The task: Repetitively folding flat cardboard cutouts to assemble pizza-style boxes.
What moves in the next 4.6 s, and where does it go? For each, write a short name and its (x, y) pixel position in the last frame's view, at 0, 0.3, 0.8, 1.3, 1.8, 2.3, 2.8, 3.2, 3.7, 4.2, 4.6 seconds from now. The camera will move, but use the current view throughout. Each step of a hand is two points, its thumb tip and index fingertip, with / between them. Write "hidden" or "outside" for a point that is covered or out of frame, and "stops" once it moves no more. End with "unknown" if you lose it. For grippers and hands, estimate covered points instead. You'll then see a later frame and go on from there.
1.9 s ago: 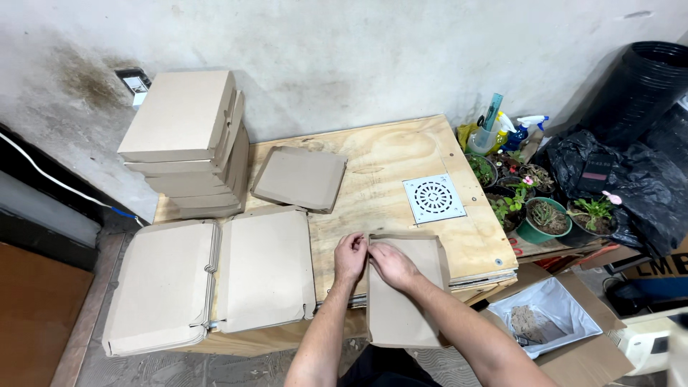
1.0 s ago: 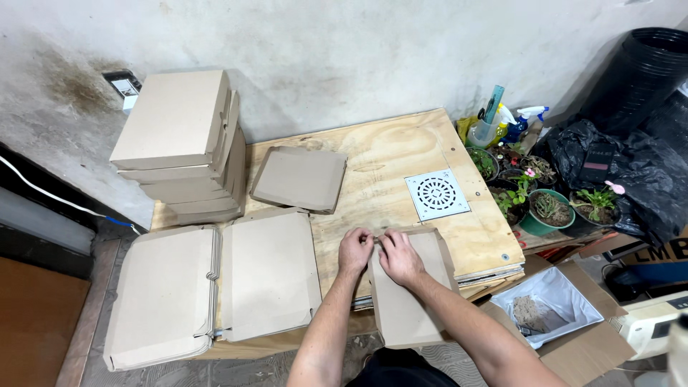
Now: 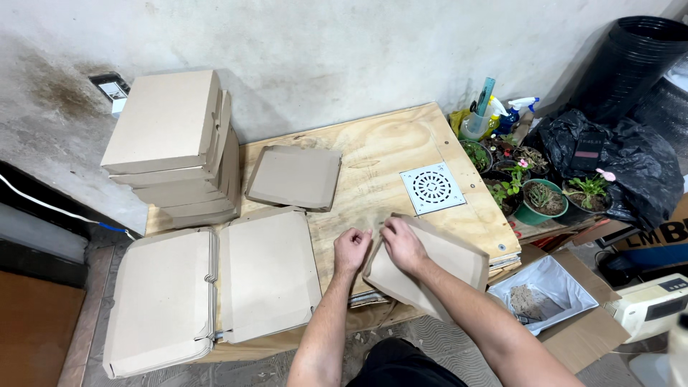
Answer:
brown cardboard box tray: (426, 269) (419, 270) (421, 266) (421, 267) (421, 265) (444, 250) (435, 267) (420, 274) stops
left hand: (370, 231)/(365, 240) (361, 227)/(360, 226) (362, 230)/(363, 231) (367, 232)/(361, 235) (354, 231)/(355, 230) (358, 235)/(360, 230) (358, 230)/(359, 230) (363, 228)/(359, 228) (363, 233)/(362, 232) (365, 233)/(360, 234) (362, 232)/(357, 235)
right hand: (385, 237)/(386, 233) (363, 255)/(364, 250) (378, 243)/(374, 232) (378, 243)/(373, 234) (390, 239)/(396, 221) (426, 231)/(425, 218) (425, 224)/(423, 221) (379, 264)/(379, 259) (380, 251)/(372, 225) stops

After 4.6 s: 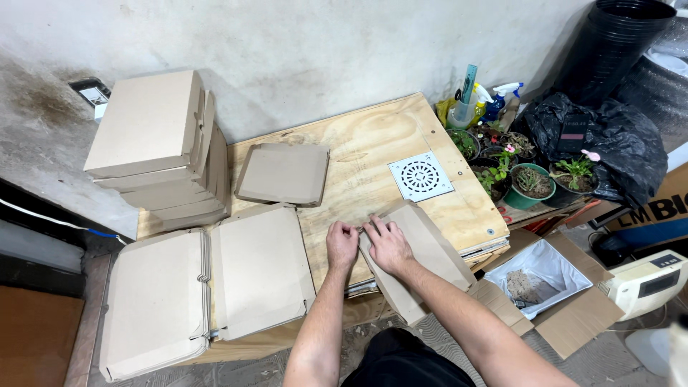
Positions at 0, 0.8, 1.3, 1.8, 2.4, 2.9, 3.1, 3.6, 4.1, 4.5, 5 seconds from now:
brown cardboard box tray: (415, 261) (407, 242) (395, 176) (389, 209) (392, 220) stops
left hand: (355, 227)/(350, 230) (349, 220)/(350, 220) (340, 193)/(348, 180) (373, 241)/(367, 227) (381, 250)/(367, 221) (385, 250)/(370, 206) (378, 239)/(373, 206) (382, 239)/(374, 190) (378, 243)/(375, 191) (382, 245)/(373, 209) (383, 245)/(371, 236)
right hand: (373, 244)/(363, 224) (423, 192)/(423, 191) (451, 160)/(441, 153) (424, 227)/(425, 214) (419, 239)/(416, 217) (425, 245)/(403, 197) (421, 239)/(404, 195) (413, 224)/(398, 183) (411, 220)/(396, 180) (416, 234)/(406, 193) (421, 223)/(434, 204)

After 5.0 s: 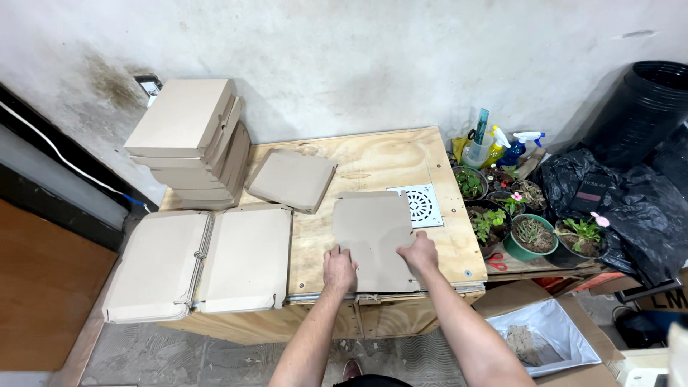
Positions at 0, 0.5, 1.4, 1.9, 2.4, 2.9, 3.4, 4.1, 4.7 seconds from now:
brown cardboard box tray: (375, 241) (368, 233) (186, 263) (154, 271) stops
left hand: (357, 262)/(349, 251) (341, 250)/(325, 246) (146, 279)/(140, 273) (125, 281)/(116, 278) (142, 270)/(137, 269) (147, 269)/(141, 268) (133, 267)/(115, 273) (202, 259)/(205, 242) (214, 204)/(216, 206)
right hand: (397, 249)/(415, 234) (400, 240)/(408, 228) (219, 259)/(237, 245) (175, 272)/(192, 264) (159, 270)/(189, 270) (145, 275)/(184, 274) (163, 268)/(194, 272) (222, 249)/(229, 250) (240, 206)/(246, 209)

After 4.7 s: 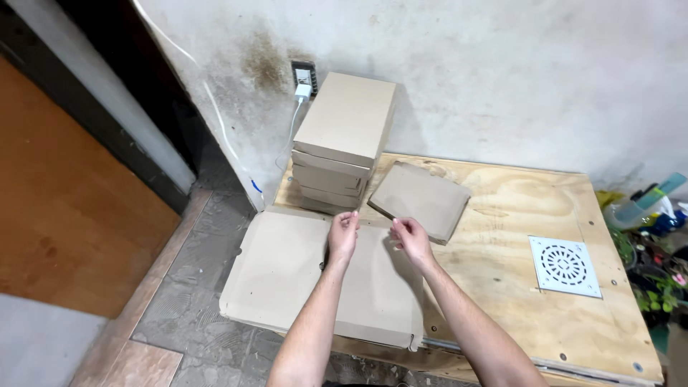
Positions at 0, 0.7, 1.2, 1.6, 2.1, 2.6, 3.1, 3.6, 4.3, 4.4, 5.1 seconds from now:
brown cardboard box tray: (420, 200) (420, 200) (420, 200) (420, 200) (420, 200) (420, 200) (442, 211) (482, 228) (503, 242) (506, 240) (559, 298)
stack of folded cardboard boxes: (344, 130) (351, 134) (387, 139) (477, 162) (548, 200) (561, 202) (578, 196) stops
left hand: (357, 214)/(354, 215) (307, 159)/(304, 157) (343, 180)/(336, 178) (437, 196)/(423, 187) (509, 235)/(490, 232) (507, 235)/(489, 235) (481, 263)/(468, 248) (470, 276)/(468, 270) (468, 271)/(468, 261) (485, 275)/(487, 259) (566, 267)/(555, 244)
right hand: (390, 223)/(389, 227) (390, 166)/(388, 166) (415, 183)/(425, 170) (512, 212)/(522, 197) (585, 252)/(593, 245) (608, 259)/(572, 265) (583, 254)/(552, 254) (500, 279)/(497, 267) (495, 279)/(498, 278) (506, 282)/(512, 278) (574, 286)/(572, 255)

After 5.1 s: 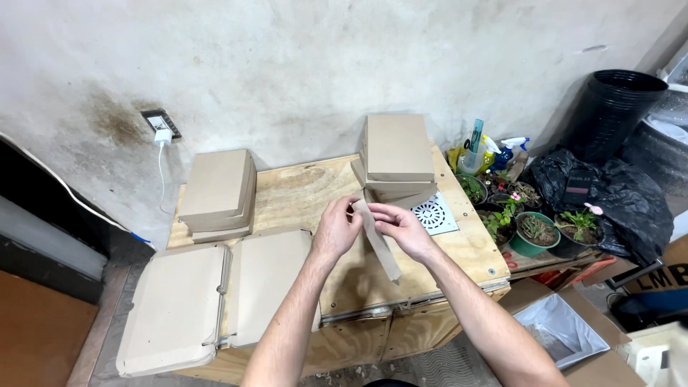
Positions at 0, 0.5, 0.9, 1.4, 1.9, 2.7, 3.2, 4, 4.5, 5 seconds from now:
brown cardboard box tray: (376, 239) (398, 256) (408, 273) (418, 283) (417, 287) (412, 272) (399, 249) (408, 297) (407, 303) (409, 294)
left hand: (365, 212)/(358, 198) (370, 211)/(372, 199) (379, 215)/(381, 209) (381, 219)/(377, 219) (382, 224)/(374, 229) (366, 217)/(369, 216) (328, 215)/(331, 211) (389, 219)/(391, 214) (391, 222)/(387, 222) (362, 215)/(364, 210)
right hand: (372, 224)/(365, 201) (395, 212)/(394, 210) (390, 219)/(387, 217) (393, 225)/(390, 225) (393, 226)/(391, 229) (407, 217)/(410, 222) (442, 198)/(459, 184) (399, 224)/(395, 217) (396, 228)/(390, 226) (406, 225)/(406, 225)

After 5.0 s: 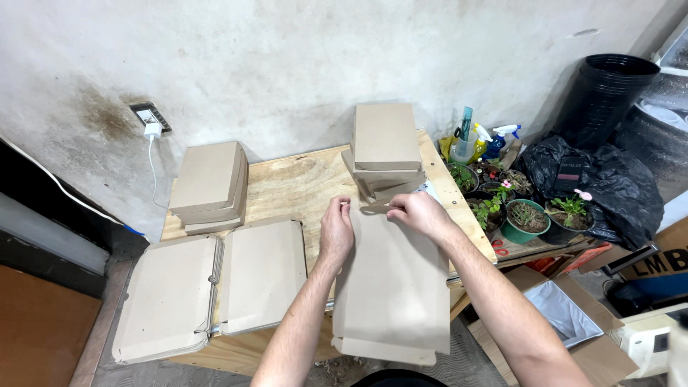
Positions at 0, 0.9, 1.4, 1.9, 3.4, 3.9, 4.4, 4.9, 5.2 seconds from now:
brown cardboard box tray: (391, 282) (396, 284) (395, 296) (379, 290) (367, 270) (285, 280) (193, 290) (185, 292) (183, 293)
left hand: (346, 204)/(349, 200) (373, 210)/(371, 206) (374, 216)/(374, 216) (334, 208)/(338, 216) (334, 258)/(316, 249) (252, 299)/(233, 262) (158, 294)/(150, 284) (155, 294)/(148, 292) (161, 288)/(151, 293)
right hand: (390, 214)/(390, 214) (383, 217)/(380, 213) (382, 223)/(379, 219) (371, 233)/(367, 223) (395, 236)/(391, 213) (308, 268)/(319, 241) (215, 291)/(239, 258) (204, 293)/(215, 277) (191, 296)/(208, 285)

